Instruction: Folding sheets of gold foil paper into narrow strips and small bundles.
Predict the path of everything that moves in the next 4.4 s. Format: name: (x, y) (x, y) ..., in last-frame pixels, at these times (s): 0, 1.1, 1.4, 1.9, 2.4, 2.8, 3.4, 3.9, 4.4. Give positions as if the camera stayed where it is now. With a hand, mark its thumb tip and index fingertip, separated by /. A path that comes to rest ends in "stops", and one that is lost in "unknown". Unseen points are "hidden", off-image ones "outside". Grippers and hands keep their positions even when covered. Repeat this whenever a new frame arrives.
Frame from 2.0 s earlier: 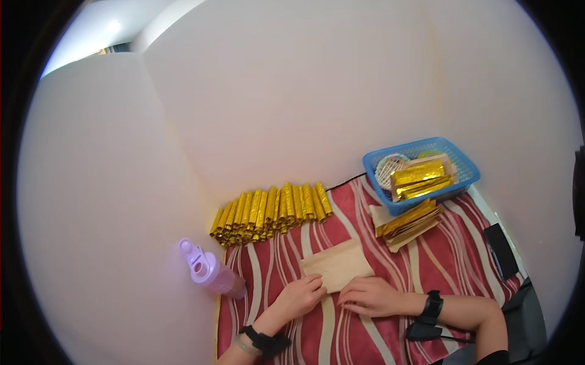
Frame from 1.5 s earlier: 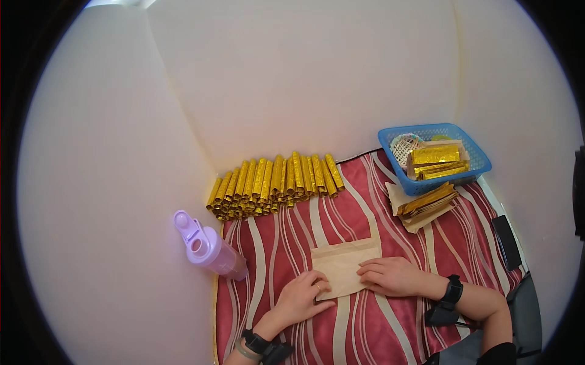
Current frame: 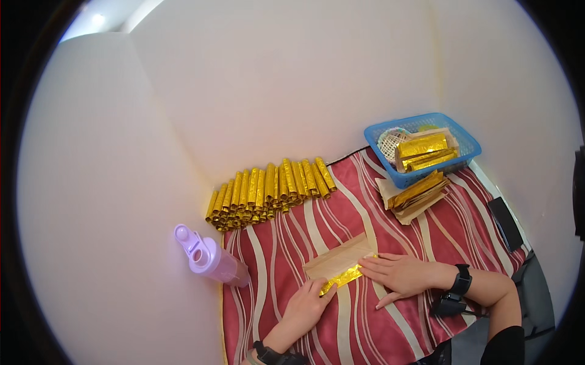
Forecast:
gold foil paper sheet with tan backing: (341, 264) (356, 277) (354, 302) (357, 287) (356, 282) (356, 284) (355, 276) stops
left hand: (320, 304)/(336, 287) (338, 283)/(333, 264) (348, 295)/(353, 275) (340, 290)/(344, 281) (334, 287)/(340, 275) (341, 296)/(340, 281) (346, 301)/(343, 292) (340, 300)/(342, 281) (344, 301)/(348, 278)
right hand: (377, 308)/(362, 266) (376, 343)/(356, 313) (369, 300)/(353, 285) (368, 286)/(359, 261) (370, 295)/(366, 254) (373, 295)/(364, 257) (373, 281)/(371, 270) (376, 277)/(371, 265) (361, 289)/(350, 267)

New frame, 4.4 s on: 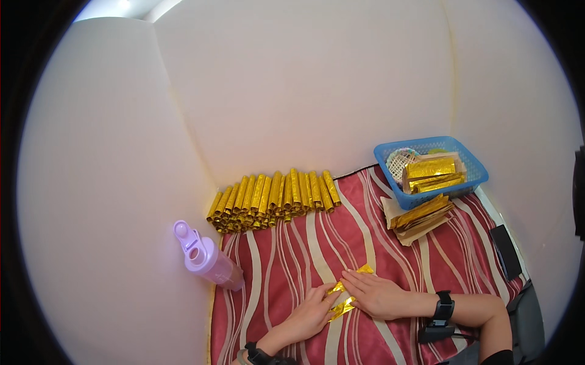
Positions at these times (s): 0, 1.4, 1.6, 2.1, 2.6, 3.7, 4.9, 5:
gold foil paper sheet with tan backing: (346, 295) (350, 294) (346, 296) (344, 296) (345, 296) (337, 279) (342, 284) (342, 284)
left hand: (334, 315)/(341, 293) (330, 321)/(336, 311) (326, 322)/(331, 311) (321, 322)/(327, 309) (323, 322)/(332, 296) (324, 304)/(329, 296) (321, 298)/(327, 286) (321, 299)/(327, 287)
right hand: (353, 304)/(344, 281) (371, 292)/(365, 264) (368, 291)/(360, 264) (369, 289)/(354, 272) (371, 286)/(357, 273) (368, 273)/(364, 271) (368, 293)/(354, 279) (368, 293)/(354, 280)

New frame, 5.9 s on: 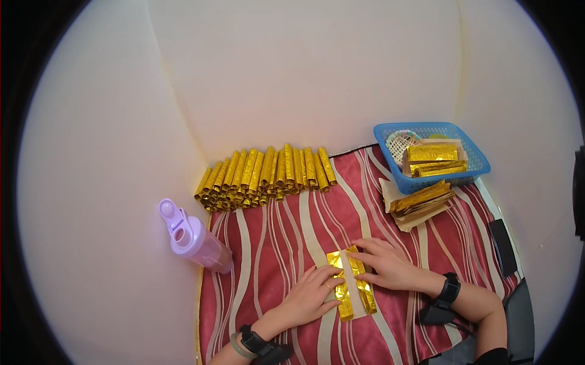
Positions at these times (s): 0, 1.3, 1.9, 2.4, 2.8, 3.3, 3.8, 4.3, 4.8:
gold foil paper sheet with tan backing: (351, 284) (342, 268) (355, 260) (369, 293) (370, 301) (344, 299) stops
left hand: (338, 302)/(343, 283) (340, 307)/(336, 299) (327, 302)/(340, 293) (337, 297)/(341, 276) (334, 303)/(335, 290) (320, 280)/(321, 274) (332, 310)/(325, 283) (339, 333)/(330, 318) (341, 337)/(332, 318)
right hand: (358, 277)/(352, 254) (366, 298)/(364, 289) (372, 304)/(359, 298) (363, 285)/(355, 277) (365, 289)/(346, 280) (356, 282)/(343, 270) (365, 306)/(353, 277) (369, 326)/(370, 305) (368, 325)/(371, 305)

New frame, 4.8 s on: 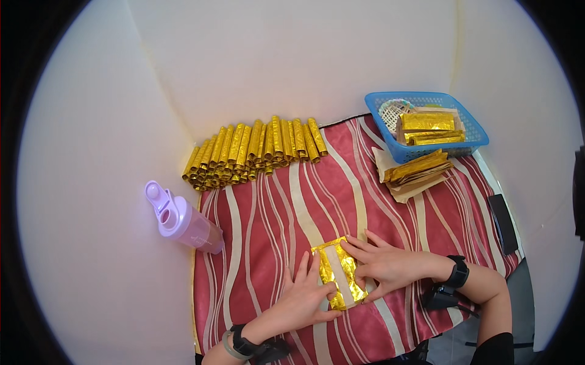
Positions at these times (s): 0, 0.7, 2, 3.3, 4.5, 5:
gold foil paper sheet with tan backing: (340, 274) (339, 272) (335, 265) (331, 245) stops
left hand: (338, 316)/(328, 296) (334, 304)/(329, 292) (358, 302)/(362, 292) (312, 276)/(308, 271) (311, 279)/(333, 268) (309, 272)/(305, 266)
right hand: (366, 304)/(368, 282) (363, 295)/(353, 255) (356, 254)/(344, 245) (365, 251)/(364, 246) stops

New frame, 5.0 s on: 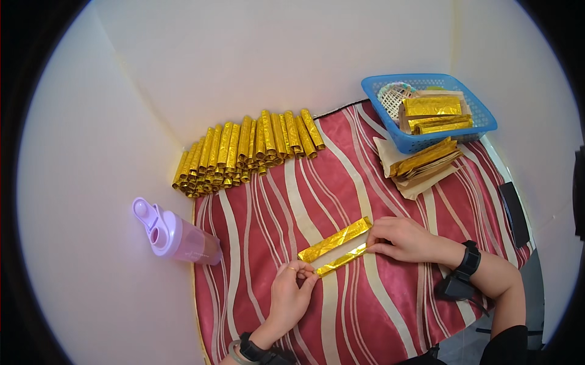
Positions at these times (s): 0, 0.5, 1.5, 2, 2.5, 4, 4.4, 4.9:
left hand: (314, 277)/(308, 270) (314, 276)/(308, 271) (314, 290)/(328, 271) (307, 292)/(313, 278) (311, 280)/(311, 276) (313, 279)/(309, 275) (317, 276)/(309, 270) (312, 272)/(302, 257)
right hand: (371, 251)/(373, 244) (372, 248)/(374, 239) (387, 265)/(378, 250) (387, 256)/(376, 245) (383, 252)/(374, 245) (374, 250)/(371, 241) (373, 246)/(372, 234) (377, 245)/(377, 234)

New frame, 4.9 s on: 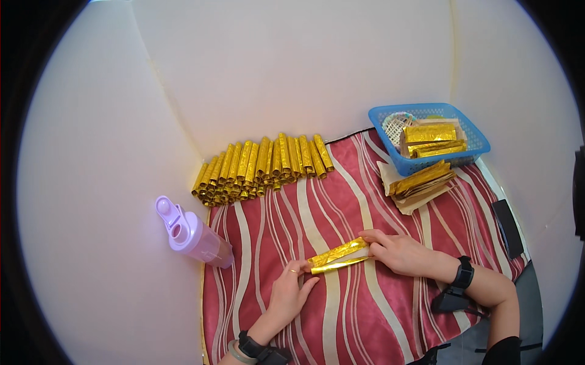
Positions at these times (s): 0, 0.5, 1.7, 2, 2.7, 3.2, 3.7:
left hand: (316, 280)/(308, 265) (318, 284)/(318, 278) (310, 262)/(308, 249) (309, 262)/(308, 254) (308, 263)/(310, 258) (302, 265)/(308, 259) (305, 279)/(313, 269)
right hand: (377, 257)/(377, 247) (374, 259)/(377, 252) (363, 241)/(363, 234) (362, 244)/(361, 234) (369, 246)/(364, 240) (377, 246)/(366, 237) (379, 249)/(370, 244)

